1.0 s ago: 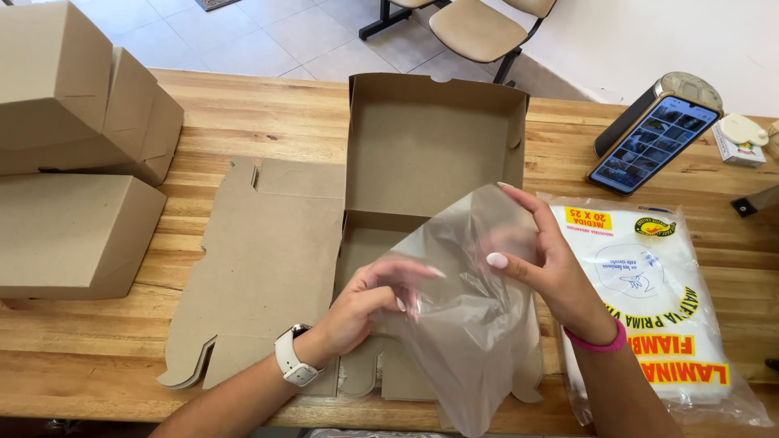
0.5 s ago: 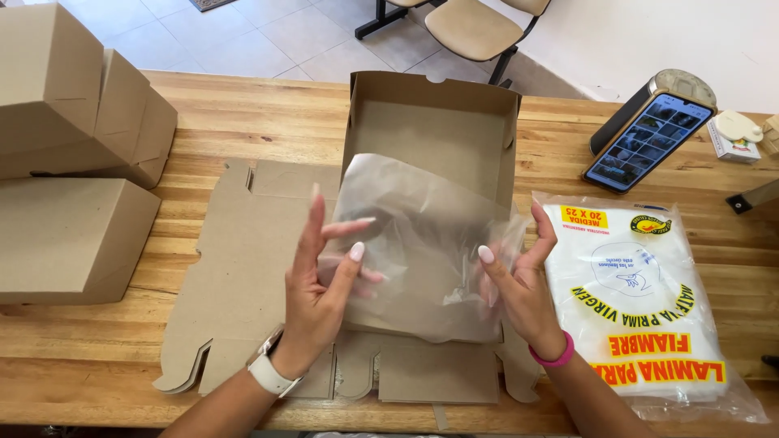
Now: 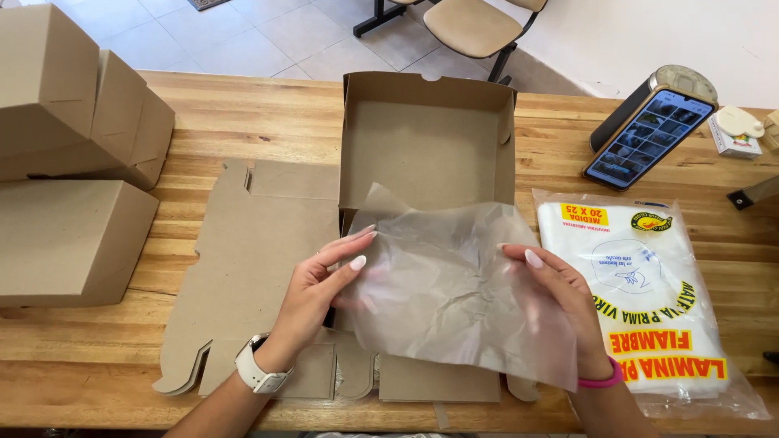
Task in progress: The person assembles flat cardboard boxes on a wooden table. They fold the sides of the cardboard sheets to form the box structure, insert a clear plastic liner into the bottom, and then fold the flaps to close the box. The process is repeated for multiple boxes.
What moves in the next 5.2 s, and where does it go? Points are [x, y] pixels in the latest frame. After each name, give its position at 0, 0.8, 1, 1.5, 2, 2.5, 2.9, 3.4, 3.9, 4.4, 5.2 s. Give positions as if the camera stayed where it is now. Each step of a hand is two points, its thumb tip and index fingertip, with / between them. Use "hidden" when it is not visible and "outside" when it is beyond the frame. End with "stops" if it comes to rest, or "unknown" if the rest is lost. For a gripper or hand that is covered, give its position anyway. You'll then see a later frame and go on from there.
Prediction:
clear plastic liner sheet: [456, 290] [410, 278] [416, 279] [416, 275] [411, 284] [414, 282] [411, 281] [413, 279] [416, 273] [416, 273] hidden
brown cardboard box with hinged lid: [424, 209] [424, 209] [424, 209] [424, 209] [424, 209] [424, 209] [424, 209] [424, 209] [418, 210] [432, 214] [422, 282]
left hand: [359, 263]/[374, 236] [351, 272]/[350, 224] [400, 305]/[445, 284] [418, 309]/[421, 280] [389, 305]/[410, 250] [358, 287]/[370, 247] [358, 283]/[362, 259] [344, 286]/[362, 233] [364, 220]/[327, 159] [327, 168]/[343, 83] [328, 313]/[363, 306]
right hand: [528, 257]/[506, 250] [454, 310]/[473, 238] [455, 314]/[467, 243] [446, 313]/[451, 243] [432, 321]/[429, 252] [455, 335]/[453, 249] [479, 331]/[445, 247] [450, 292]/[466, 257] [505, 157]/[489, 159] [520, 162]/[598, 93] [514, 321]/[496, 315]

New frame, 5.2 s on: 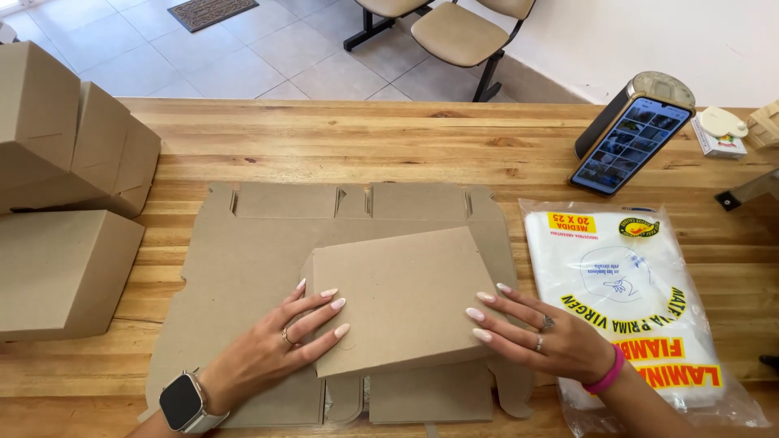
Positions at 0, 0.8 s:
brown cardboard box with hinged lid: [404, 301] [415, 277]
left hand: [313, 335]/[347, 327] [346, 311]/[320, 256]
right hand: [499, 336]/[480, 331] [489, 301]/[497, 257]

